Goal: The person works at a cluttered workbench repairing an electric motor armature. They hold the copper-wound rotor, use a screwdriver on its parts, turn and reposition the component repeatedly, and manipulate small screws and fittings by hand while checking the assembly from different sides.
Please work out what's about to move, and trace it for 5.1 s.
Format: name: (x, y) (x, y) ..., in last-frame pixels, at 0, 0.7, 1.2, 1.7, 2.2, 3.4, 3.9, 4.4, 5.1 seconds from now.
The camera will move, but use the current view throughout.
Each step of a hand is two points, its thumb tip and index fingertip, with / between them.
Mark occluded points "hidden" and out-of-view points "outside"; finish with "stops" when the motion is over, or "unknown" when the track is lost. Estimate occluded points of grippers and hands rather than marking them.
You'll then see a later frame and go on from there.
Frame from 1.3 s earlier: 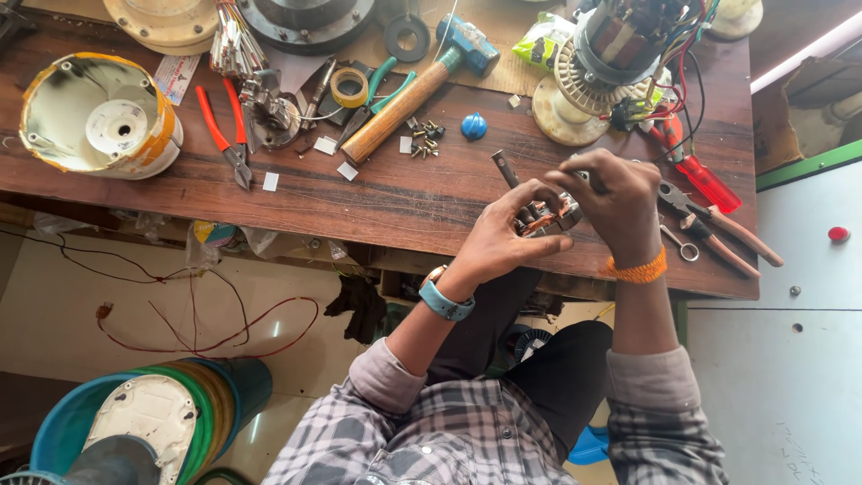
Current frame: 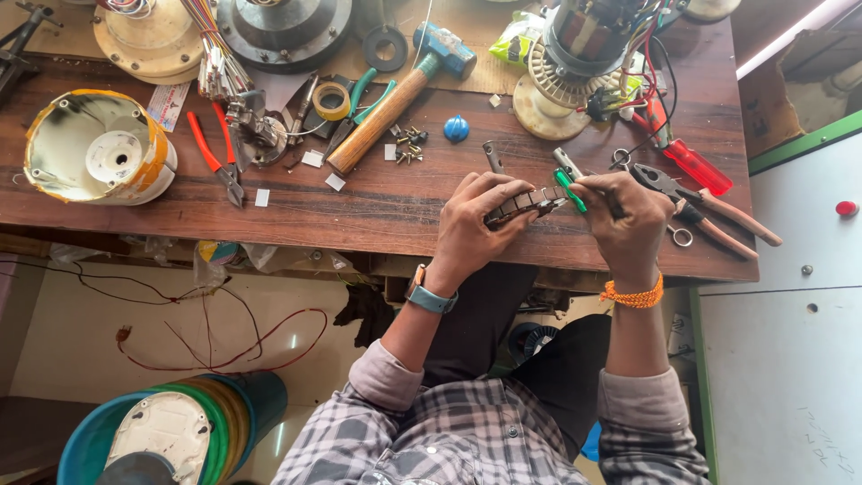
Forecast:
left hand: (532, 213)/(527, 182) (540, 221)/(523, 179) (547, 208)/(542, 172) (545, 208)/(535, 194) (560, 219)/(550, 181) (554, 226)/(539, 193) (530, 196)/(512, 168) (503, 189)/(496, 167) (510, 203)/(500, 179)
right hand: (574, 183)/(583, 179) (527, 173)/(544, 166) (526, 172)/(552, 165) (532, 193)/(554, 179) (541, 193)/(553, 180) (573, 232)/(578, 240) (538, 235)/(542, 236) (574, 221)/(581, 224) (579, 149)/(595, 160)

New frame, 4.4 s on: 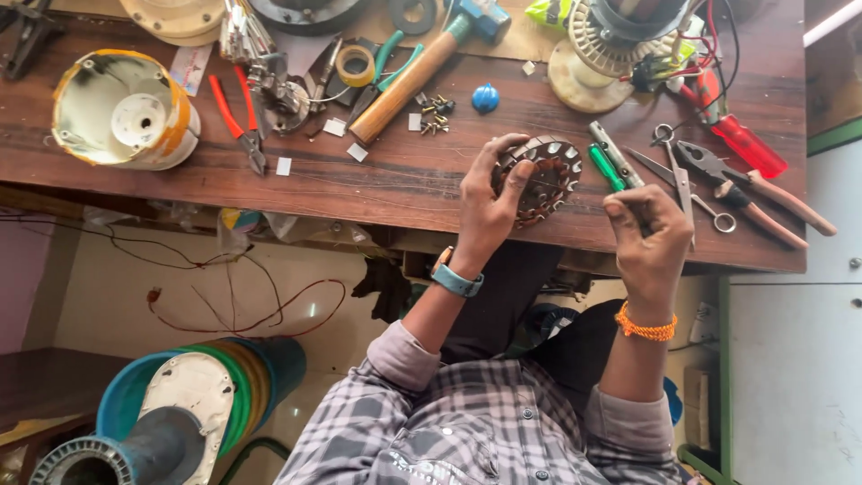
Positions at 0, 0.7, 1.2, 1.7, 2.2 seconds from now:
round copper-wound motor core: (537, 181) (542, 186) (562, 203) (575, 210) (577, 213)
left hand: (530, 162)/(524, 138) (537, 177)/(527, 151) (568, 210)/(564, 186) (584, 218)/(575, 187) (575, 206)/(588, 175)
right hand: (605, 199)/(612, 202) (618, 120)/(634, 132) (618, 124)/(635, 130) (585, 126)/(601, 123) (605, 122)/(614, 128)

